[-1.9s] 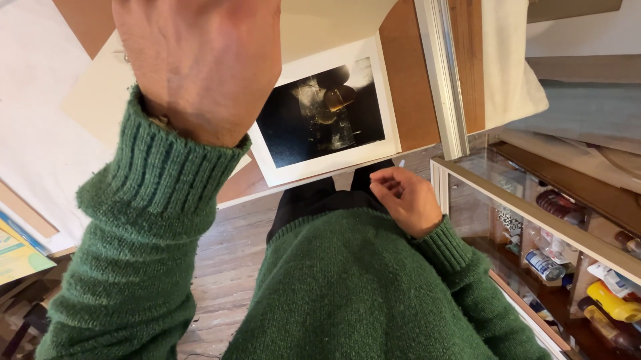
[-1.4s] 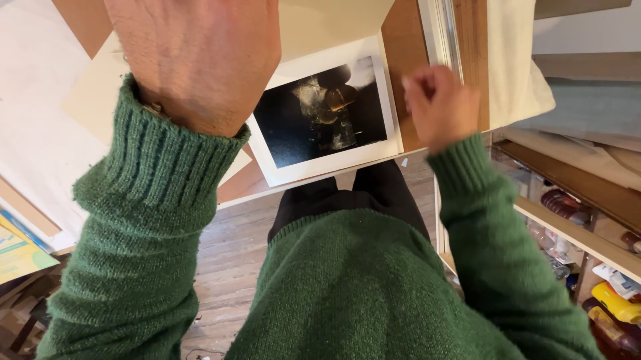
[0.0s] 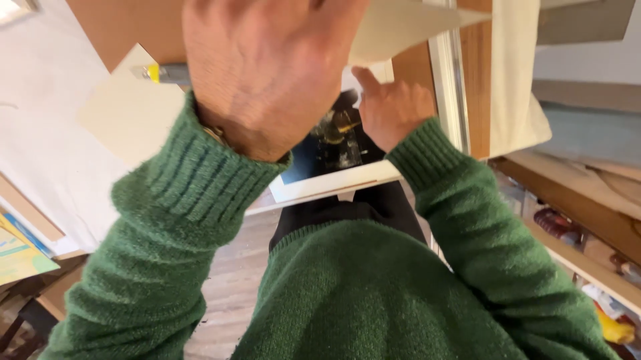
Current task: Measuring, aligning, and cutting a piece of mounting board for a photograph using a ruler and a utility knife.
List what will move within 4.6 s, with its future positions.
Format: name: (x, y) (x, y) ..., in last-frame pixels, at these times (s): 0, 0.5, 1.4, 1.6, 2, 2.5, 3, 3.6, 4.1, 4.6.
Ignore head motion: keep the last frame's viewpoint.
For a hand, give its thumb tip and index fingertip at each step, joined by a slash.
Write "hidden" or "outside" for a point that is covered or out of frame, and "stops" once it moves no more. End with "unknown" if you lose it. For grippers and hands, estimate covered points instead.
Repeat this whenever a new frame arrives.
beige mounting board sheet: (386, 25) (365, 115) (351, 174) (337, 177) (323, 163) (317, 158) (315, 152) (312, 151) (309, 149) (327, 165)
dark photograph on white backing: (329, 138) (329, 138) (329, 138) (329, 138) (329, 138) (329, 138) (329, 138) (329, 138) (301, 89) (338, 108)
right hand: (363, 91)/(357, 68) (362, 105)/(360, 72) (438, 162)/(429, 155) (398, 145)/(399, 137) (387, 122)/(396, 126) (384, 113)/(396, 113) (380, 109)/(392, 113) (378, 106)/(393, 113) (379, 107)/(391, 112) (408, 154)/(414, 157)

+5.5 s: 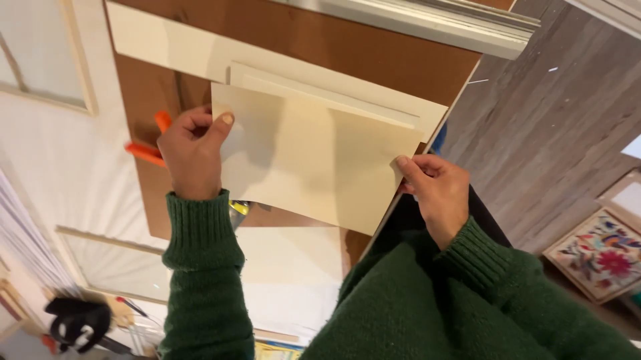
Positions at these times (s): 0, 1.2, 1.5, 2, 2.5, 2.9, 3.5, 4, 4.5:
beige mounting board sheet: (311, 157) (303, 145) (310, 143) (297, 142) stops
dark photograph on white backing: (322, 96) (325, 80) (317, 77) (300, 72) stops
left hand: (227, 115)/(222, 121) (212, 101)/(204, 104) (211, 93)/(201, 99) (200, 90)/(193, 102) stops
right hand: (403, 156)/(397, 160) (397, 146)/(396, 145) (403, 139)/(403, 141) (389, 133)/(390, 137) stops

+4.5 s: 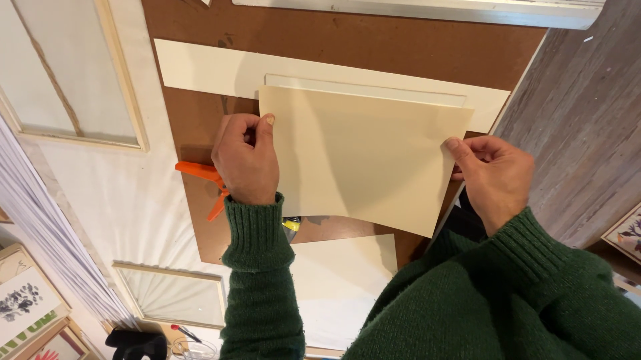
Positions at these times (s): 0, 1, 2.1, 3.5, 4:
beige mounting board sheet: (359, 158) (357, 157) (362, 158) (353, 165) (370, 168)
dark photograph on white backing: (365, 90) (363, 87) (365, 90) (371, 145) (371, 145)
long aluminium ruler: (413, 9) (413, 9) (413, 9) (413, 9) (435, 71)
left hand: (270, 117)/(262, 130) (271, 115)/(263, 130) (270, 118)/(267, 101) (376, 149)/(300, 129) (388, 163)/(321, 133)
right hand: (451, 142)/(454, 147) (450, 139)/(453, 143) (453, 140)/(456, 145) (578, 46)/(598, 35) (587, 56)/(600, 42)

